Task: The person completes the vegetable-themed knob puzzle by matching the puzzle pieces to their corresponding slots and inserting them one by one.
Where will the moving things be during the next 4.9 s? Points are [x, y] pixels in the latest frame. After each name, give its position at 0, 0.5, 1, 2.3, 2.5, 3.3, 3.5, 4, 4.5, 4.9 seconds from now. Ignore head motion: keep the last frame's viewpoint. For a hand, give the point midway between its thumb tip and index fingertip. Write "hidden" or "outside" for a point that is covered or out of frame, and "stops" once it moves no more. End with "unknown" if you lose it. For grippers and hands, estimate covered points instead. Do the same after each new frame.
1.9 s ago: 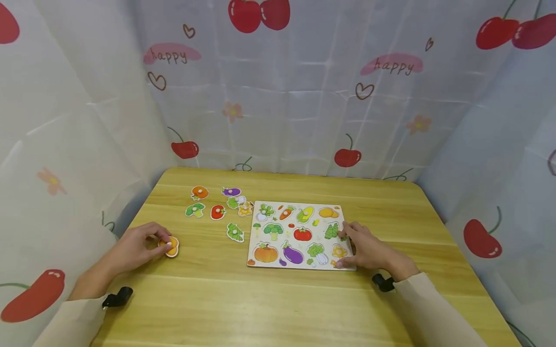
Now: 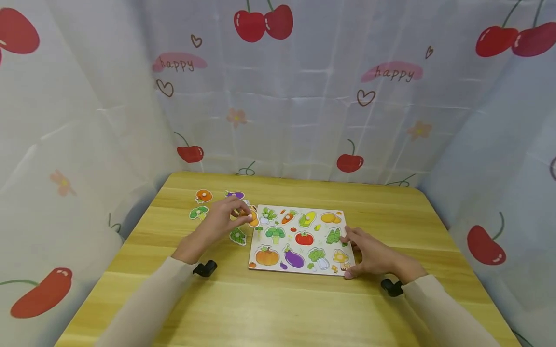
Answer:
orange-yellow potato puzzle piece: [252, 218] [275, 216] [298, 216] [332, 219] stops
left hand: [253, 219] [276, 215] [299, 216] [333, 218] [333, 217] [329, 221] [330, 222] [330, 224] [329, 224] [323, 221]

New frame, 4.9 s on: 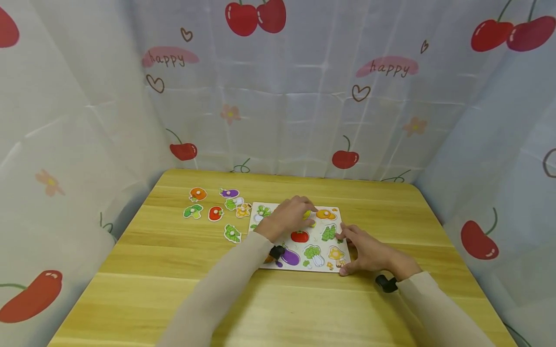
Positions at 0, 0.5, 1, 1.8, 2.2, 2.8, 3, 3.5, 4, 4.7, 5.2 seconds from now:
green broccoli puzzle piece: [193, 211] [193, 211] [193, 211] [193, 211] [193, 211] [193, 211] [193, 211] [196, 210] [196, 210] [201, 210] [216, 210]
left hand: [318, 218] [303, 211] [284, 209] [247, 204] [232, 206] [204, 211] [201, 211] [196, 212] [196, 212] [203, 211] [217, 212]

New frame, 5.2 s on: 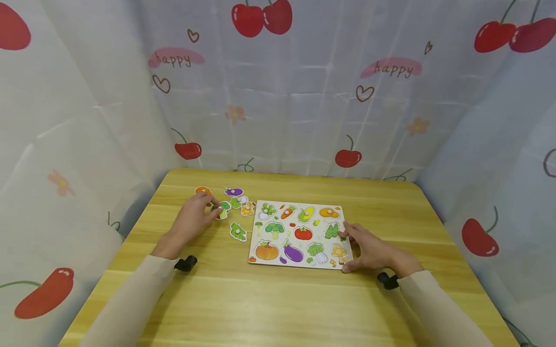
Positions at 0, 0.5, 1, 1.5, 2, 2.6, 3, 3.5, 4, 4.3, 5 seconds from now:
green broccoli puzzle piece: [222, 208] [239, 210] [256, 214] [268, 220] [273, 225] stops
left hand: [222, 210] [239, 211] [257, 215] [271, 219] [275, 223] [277, 227] stops

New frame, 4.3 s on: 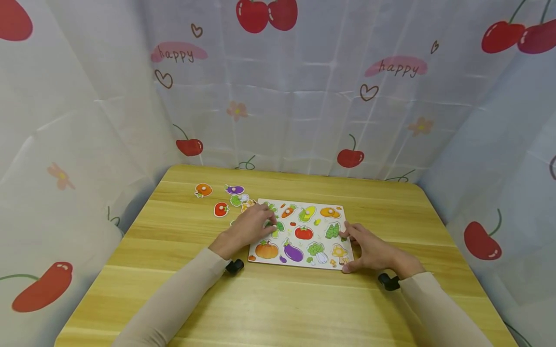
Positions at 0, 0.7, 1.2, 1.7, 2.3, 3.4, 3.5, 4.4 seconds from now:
left hand: [278, 227] [278, 226] [265, 216] [250, 214] [232, 208] [222, 205] [224, 207] [226, 208]

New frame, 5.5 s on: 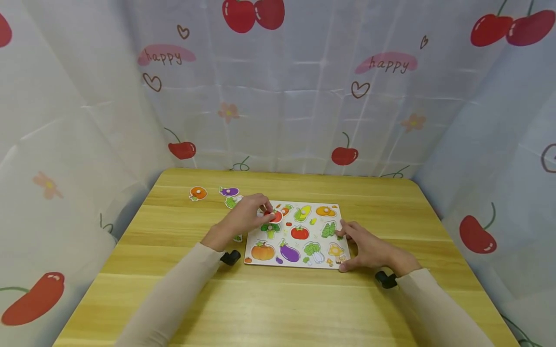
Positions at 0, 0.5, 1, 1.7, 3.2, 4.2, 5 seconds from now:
red tomato puzzle piece: [275, 216] [291, 222] [298, 230] stops
left hand: [275, 216] [291, 222] [300, 227] [302, 232] [298, 230] [256, 227] [236, 233]

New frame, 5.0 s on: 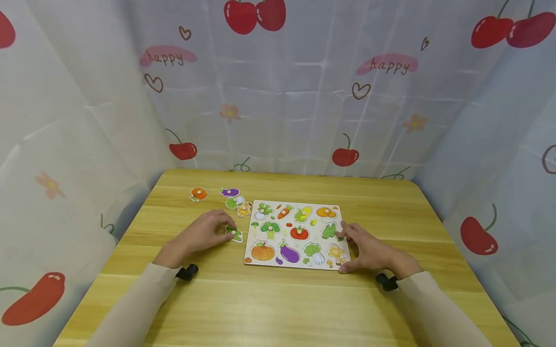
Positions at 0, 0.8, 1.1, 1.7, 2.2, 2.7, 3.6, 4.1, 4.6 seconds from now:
green pea pod puzzle piece: [235, 234] [234, 234] [235, 230] [257, 226] [282, 227] [304, 226] [329, 230] stops
left hand: [237, 234] [234, 235] [234, 231] [257, 227] [284, 229] [308, 228] [334, 231] stops

